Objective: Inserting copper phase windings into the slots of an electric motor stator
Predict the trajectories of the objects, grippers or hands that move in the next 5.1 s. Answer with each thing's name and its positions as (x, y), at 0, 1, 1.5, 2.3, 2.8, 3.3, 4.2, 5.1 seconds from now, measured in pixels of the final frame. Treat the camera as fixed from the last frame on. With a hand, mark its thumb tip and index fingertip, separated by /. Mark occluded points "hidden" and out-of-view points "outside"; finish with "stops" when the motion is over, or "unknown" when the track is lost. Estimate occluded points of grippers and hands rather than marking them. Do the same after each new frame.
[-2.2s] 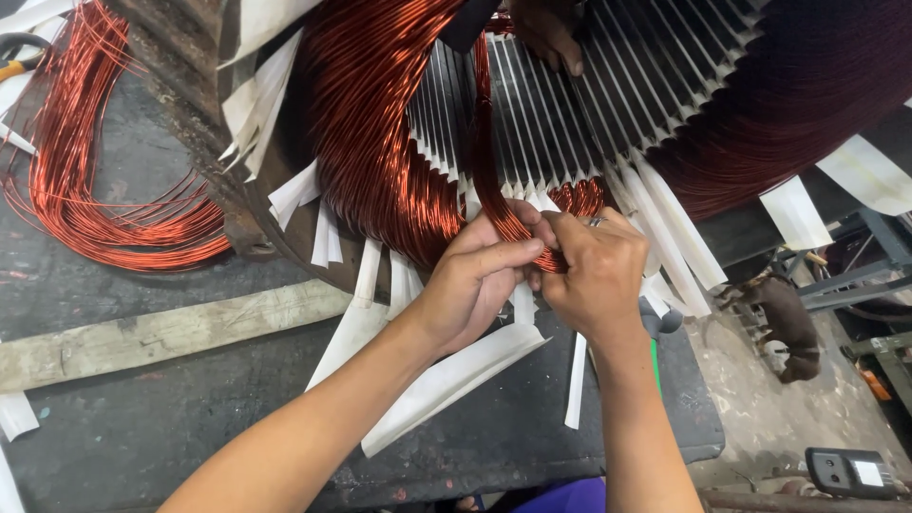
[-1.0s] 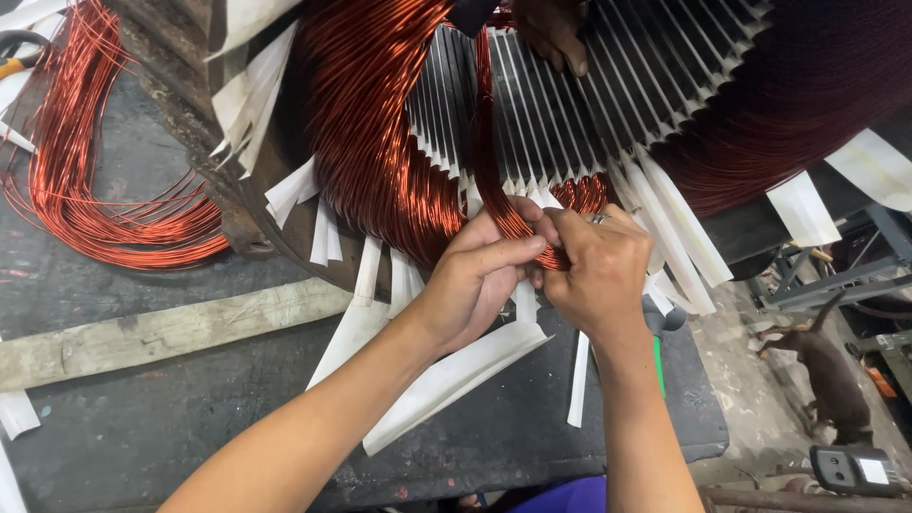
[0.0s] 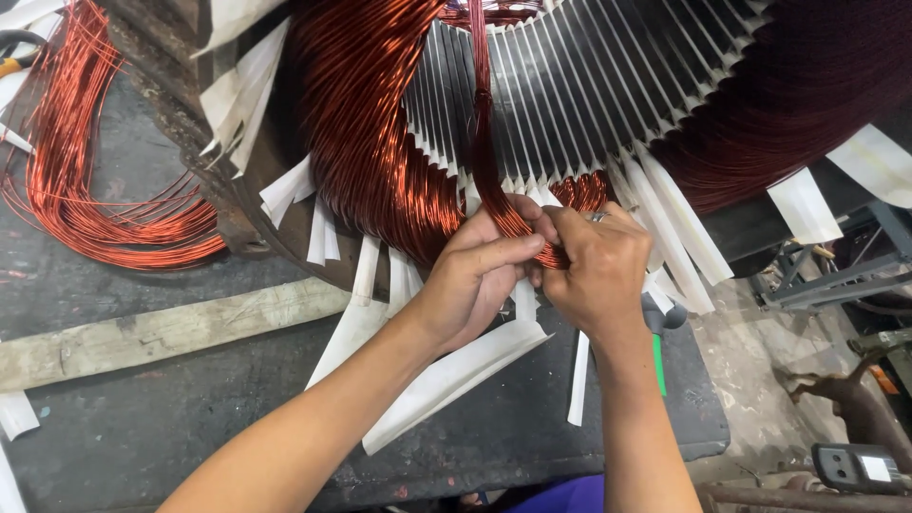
left hand: (538, 241)/(538, 211) (538, 240)/(537, 210) (539, 240)/(539, 210) (535, 228)/(543, 227) (534, 232)/(536, 211) (550, 261)/(548, 241) (538, 244)/(533, 228) (543, 228)/(558, 235)
right hand: (553, 235)/(545, 234) (561, 233)/(545, 229) (558, 232)/(542, 228) (556, 252)/(558, 249) (555, 237)/(552, 230) (561, 259)/(558, 249) (593, 293)/(611, 280) (593, 359)/(583, 335)

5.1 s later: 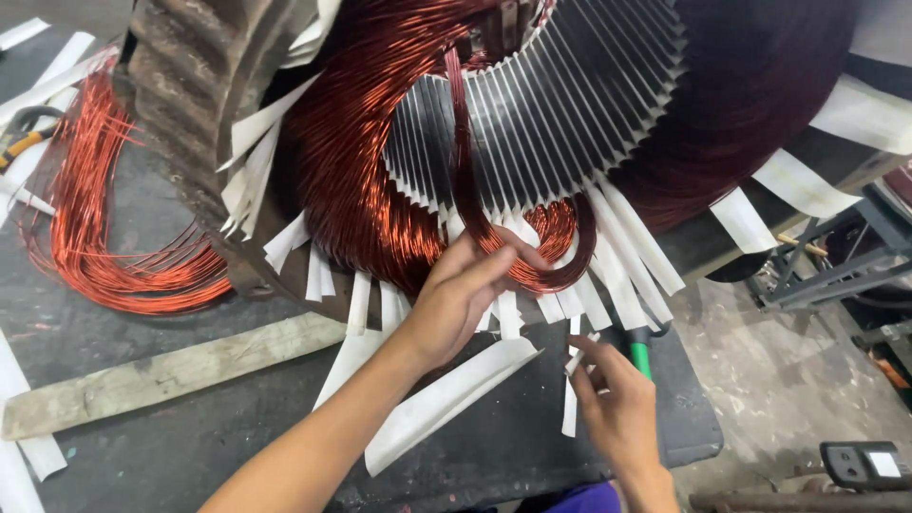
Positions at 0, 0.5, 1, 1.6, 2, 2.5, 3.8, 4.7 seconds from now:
copper wire coil bundle: (473, 221) (494, 237) (508, 242) (508, 242) (508, 242) (490, 233) (639, 182) (691, 178)
folded white insulation paper guide: (446, 399) (446, 399) (446, 399) (459, 405) (428, 406) (439, 267) (419, 149) (414, 99)
small thin white stick: (580, 356) outside hidden hidden hidden hidden hidden hidden
left hand: (513, 252)/(528, 257) (507, 254)/(529, 252) outside/(492, 505) (439, 509)/(432, 484) (474, 474)/(440, 434) (480, 302)/(469, 215) (421, 148)/(439, 125) (454, 146)/(429, 120)
right hand: (578, 367)/(568, 345) outside (868, 507)/(818, 454) (535, 410)/(518, 407) (504, 508)/(496, 501) (506, 306)/(512, 275) (603, 215)/(616, 194) (653, 205)/(661, 193)

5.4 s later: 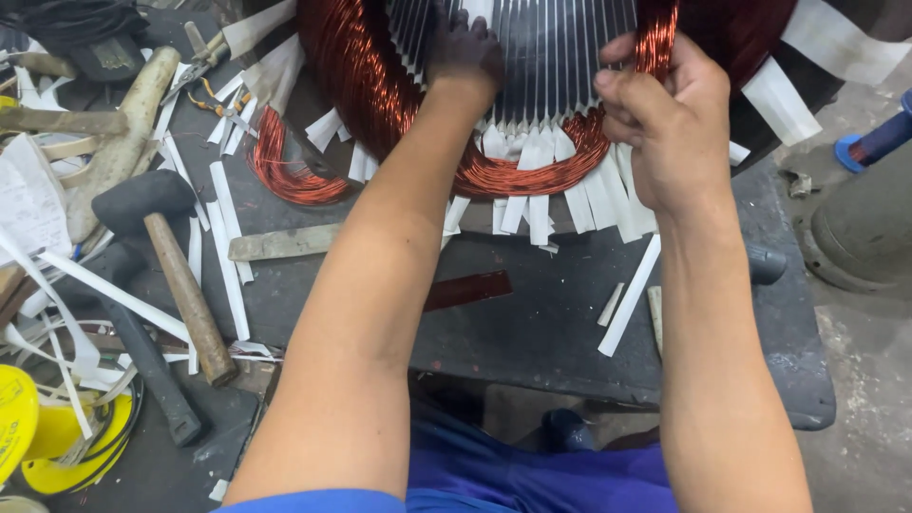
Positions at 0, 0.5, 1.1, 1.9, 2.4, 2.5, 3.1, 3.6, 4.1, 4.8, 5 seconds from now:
copper wire coil bundle: (656, 43) (658, 45) (644, 60) (606, 60) stops
folded white insulation paper guide: (476, 17) (477, 14) (466, 48) stops
folded white insulation paper guide: (446, 235) (446, 235) (446, 235) (458, 316) (501, 230) (497, 230) (504, 177) (501, 107) (490, 67) (498, 52) (495, 42)
left hand: (512, 61)/(493, 45) (501, 55)/(491, 38) (339, 265)/(344, 259) (419, 303)/(429, 244) (473, 155)/(467, 114) (470, 153)/(466, 115) (456, 147)/(467, 112) stops
right hand: (605, 81)/(613, 59) (605, 85)/(613, 63) (595, 75)/(605, 56) (489, 370)/(515, 306) (501, 179)/(506, 157) (491, 180)/(500, 160) (502, 107)/(495, 110) (522, 52)/(499, 70) (481, 75)/(490, 65) (489, 64)/(491, 48) (494, 62)/(485, 44)

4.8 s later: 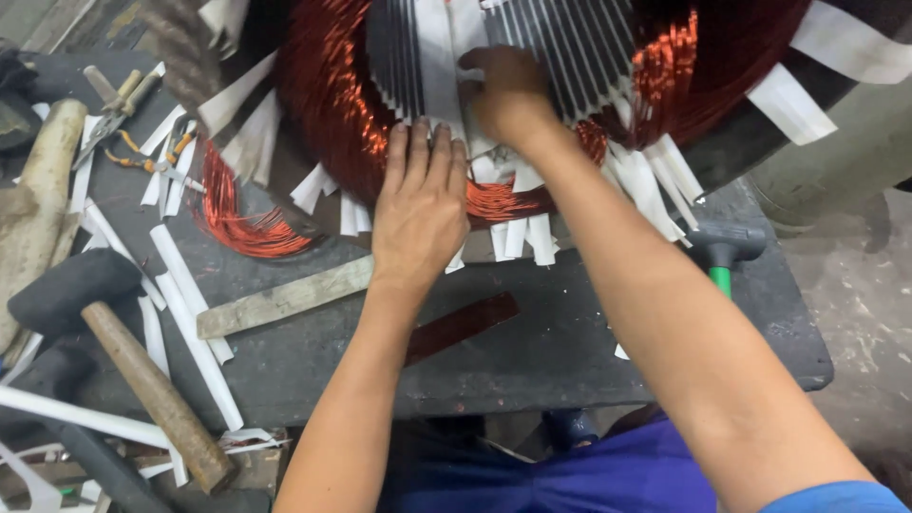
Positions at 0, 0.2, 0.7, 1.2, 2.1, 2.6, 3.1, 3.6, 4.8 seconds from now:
copper wire coil bundle: (663, 78) (663, 78) (663, 78) (663, 78) (663, 78) (480, 141) (468, 122) (455, 133) (493, 116)
folded white insulation paper guide: (473, 71) (470, 63) (466, 67) (474, 60) (491, 82) stops
left hand: (452, 187)/(457, 139) (450, 186)/(458, 140) (453, 183)/(459, 141) (462, 172)/(457, 127) (449, 224)/(468, 178) (436, 224)/(461, 180) (554, 150)/(510, 180) (560, 179)/(528, 191) (518, 158)/(517, 184)
right hand: (463, 84)/(460, 66) (469, 82)/(455, 64) (476, 97)/(452, 87) (468, 70)/(468, 54) (713, 210)/(739, 141) (514, 207)/(521, 187) (549, 207)/(572, 181) (549, 201)/(573, 185) (565, 223)/(578, 208)

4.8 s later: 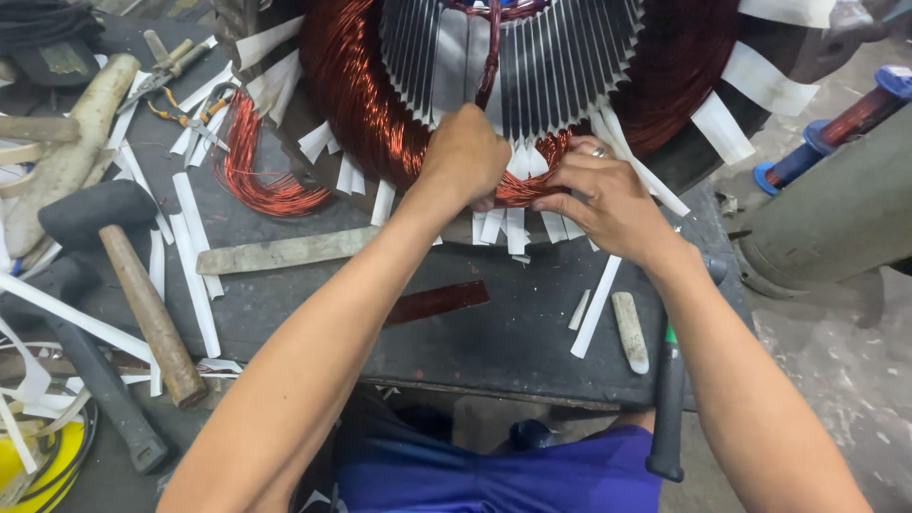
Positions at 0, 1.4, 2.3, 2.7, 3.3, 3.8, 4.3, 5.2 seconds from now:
copper wire coil bundle: (479, 107) (490, 127) (480, 124) (470, 115) (469, 133) (469, 134) (468, 141) (471, 133)
left hand: (497, 148)/(495, 172) (522, 55)/(518, 65) (470, 129)/(495, 149) (458, 118)/(483, 142) (459, 145)/(486, 153) (462, 149)/(490, 150) (471, 158)/(492, 154) (465, 152)/(491, 147)
right hand: (527, 206)/(542, 197) (519, 187)/(533, 202) (496, 212)/(516, 205) (489, 192)/(510, 190) (484, 200)/(515, 204) (484, 199)/(515, 198) (481, 201)/(516, 203) (478, 203)/(518, 206)

